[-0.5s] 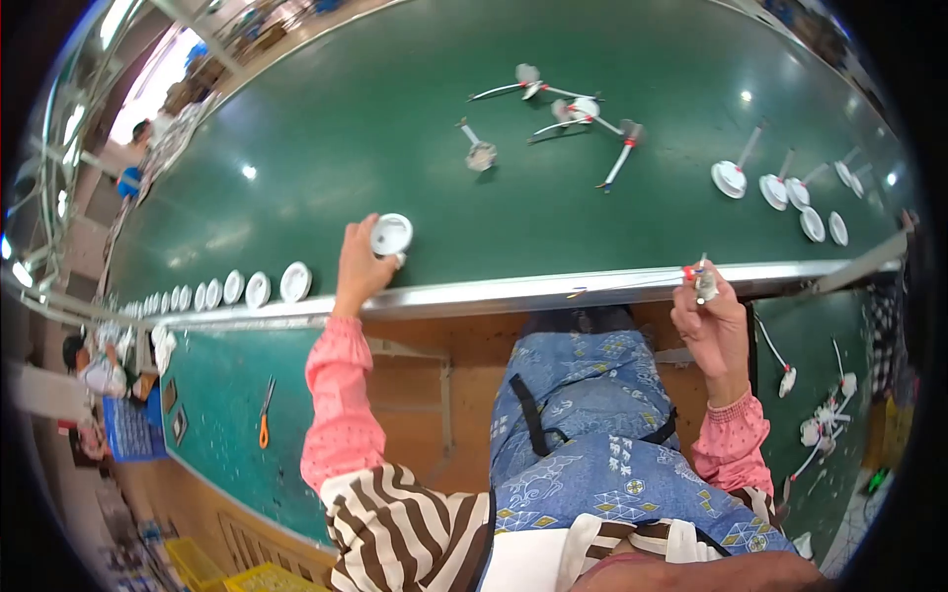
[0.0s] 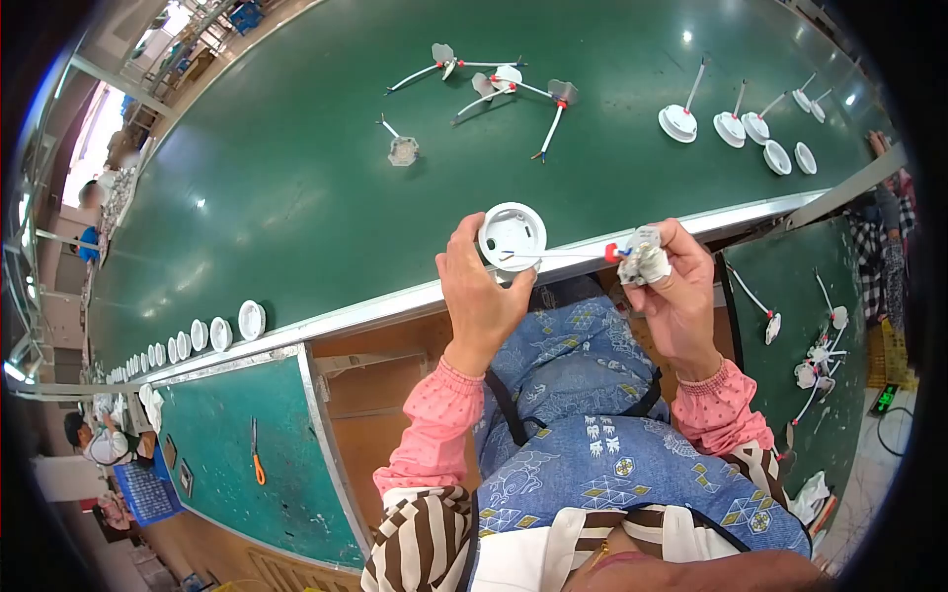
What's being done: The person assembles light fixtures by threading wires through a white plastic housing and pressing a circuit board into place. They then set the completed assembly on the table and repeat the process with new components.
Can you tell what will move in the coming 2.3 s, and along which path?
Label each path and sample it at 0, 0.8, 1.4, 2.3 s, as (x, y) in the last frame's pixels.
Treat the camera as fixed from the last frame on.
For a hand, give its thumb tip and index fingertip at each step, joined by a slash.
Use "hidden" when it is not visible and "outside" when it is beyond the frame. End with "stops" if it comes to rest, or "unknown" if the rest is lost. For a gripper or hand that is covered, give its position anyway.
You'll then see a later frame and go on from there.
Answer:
round white plastic housing: (512, 237) (547, 265) (575, 296) (589, 310)
circuit board with white wire: (641, 256) (614, 280) (583, 300) (602, 314)
left hand: (522, 267)/(480, 219) (556, 295)/(519, 241) (576, 322)/(558, 262) (608, 351)/(580, 274)
right hand: (649, 254)/(641, 248) (618, 288)/(615, 281) (601, 307)/(597, 292) (618, 327)/(623, 310)

